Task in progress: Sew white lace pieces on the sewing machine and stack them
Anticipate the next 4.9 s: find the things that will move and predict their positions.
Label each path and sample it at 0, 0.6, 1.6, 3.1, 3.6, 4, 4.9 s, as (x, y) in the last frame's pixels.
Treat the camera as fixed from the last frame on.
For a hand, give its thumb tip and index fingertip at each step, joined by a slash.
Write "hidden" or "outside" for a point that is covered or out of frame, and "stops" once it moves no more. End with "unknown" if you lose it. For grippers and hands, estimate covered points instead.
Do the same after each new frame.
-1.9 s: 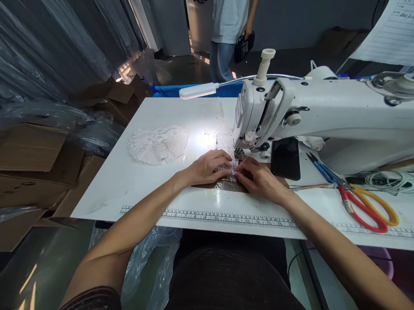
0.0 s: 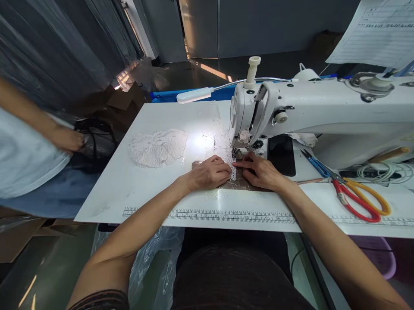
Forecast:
white lace piece: (224, 155) (224, 154) (222, 149) (219, 139) (217, 135) (221, 131) (221, 130)
left hand: (230, 177)/(228, 181) (229, 176)/(227, 180) (225, 184)/(231, 176) (231, 177)/(233, 158) (232, 173)/(232, 153) (229, 152)/(233, 149) (176, 147)/(172, 153)

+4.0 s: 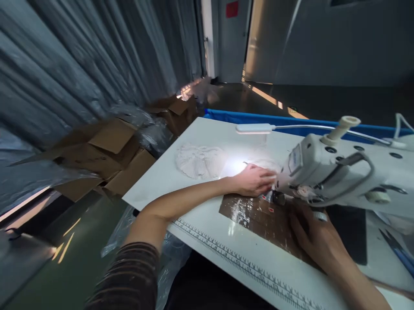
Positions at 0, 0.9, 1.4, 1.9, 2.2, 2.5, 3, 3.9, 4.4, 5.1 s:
white lace piece: hidden (207, 163) (211, 163) (233, 183) (252, 213) (249, 212) (264, 249) (282, 225) (255, 217) (254, 217)
left hand: (270, 189)/(275, 187) (217, 165)/(212, 169) (212, 159)/(212, 163) (236, 180)/(236, 185) (246, 196)/(248, 191) (242, 193)/(237, 191) (261, 242)/(257, 238) (264, 237)/(271, 220) (257, 215)/(253, 191) (256, 220)/(252, 194)
right hand: (290, 220)/(287, 209) (289, 218)/(288, 203) (291, 216)/(286, 203) (292, 215)/(286, 205) (291, 215)/(285, 204) (286, 217)/(281, 216) (282, 259)/(266, 235) unknown

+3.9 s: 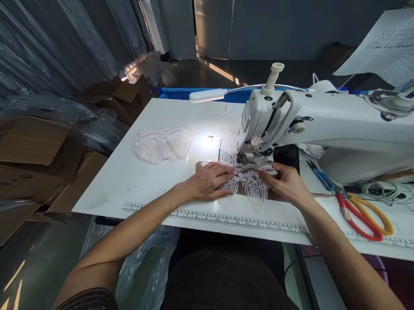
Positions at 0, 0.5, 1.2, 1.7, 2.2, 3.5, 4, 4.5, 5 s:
white lace piece: (246, 180) (225, 181) (224, 183) (224, 185) (224, 184) (223, 186) (224, 185) (228, 178) (229, 175)
left hand: (234, 194)/(237, 179) (225, 179)/(220, 160) (225, 183)/(220, 164) (226, 183)/(219, 164) (224, 183)/(219, 164) (231, 178)/(233, 179) (230, 179)/(235, 177) (234, 172)/(239, 164) (233, 171)/(237, 163)

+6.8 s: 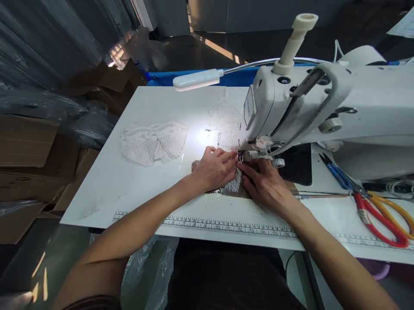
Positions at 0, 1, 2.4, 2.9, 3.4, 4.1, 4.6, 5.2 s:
white lace piece: (231, 167) (232, 161) (230, 163) (231, 159) (231, 158) (231, 156) (229, 150) (228, 144)
left hand: (237, 170)/(238, 162) (229, 156)/(225, 159) (236, 179)/(239, 180) (236, 183)/(238, 183) (237, 183)/(234, 184) (231, 193)/(234, 188) (234, 191)/(236, 184) (232, 184)/(240, 174)
right hand: (244, 177)/(237, 167) (271, 186)/(258, 174) (249, 191)/(235, 184) (254, 175)/(240, 166) (252, 175)/(238, 169) (249, 180)/(237, 173) (248, 175)/(237, 167) (250, 175)/(239, 164)

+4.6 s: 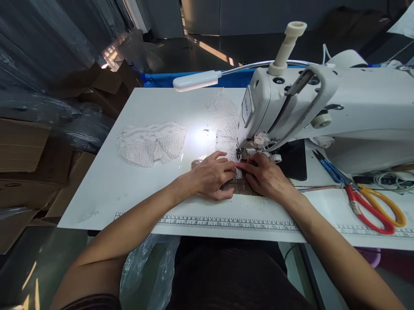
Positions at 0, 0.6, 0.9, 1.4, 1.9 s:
white lace piece: (228, 148) (227, 143) (226, 141) (226, 138) (225, 135)
left hand: (233, 188)/(235, 182) (231, 182)/(239, 171) (232, 180)/(238, 167) (235, 178)/(238, 162) (236, 177)/(239, 157)
right hand: (246, 173)/(236, 165) (248, 173)/(237, 162) (248, 173)/(237, 165) (250, 171)/(240, 163) (251, 165)/(248, 158)

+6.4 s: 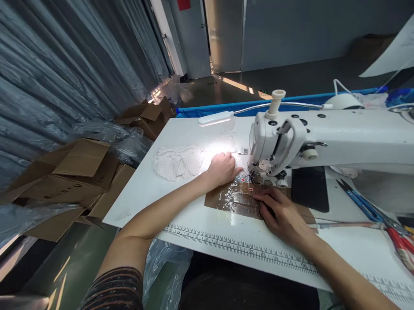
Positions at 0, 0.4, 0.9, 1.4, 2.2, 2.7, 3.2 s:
white lace piece: hidden hidden (189, 166) (246, 209) (254, 199) (252, 202) (234, 203)
left hand: (240, 166)/(231, 165) (227, 166)/(220, 164) (194, 159)/(191, 167) (240, 192)/(231, 201) (231, 190)/(231, 178) (241, 212)/(242, 196) (233, 197)/(229, 178)
right hand: (263, 205)/(254, 198) (263, 211)/(256, 202) (262, 209)/(254, 201) (252, 227)/(250, 208) unknown

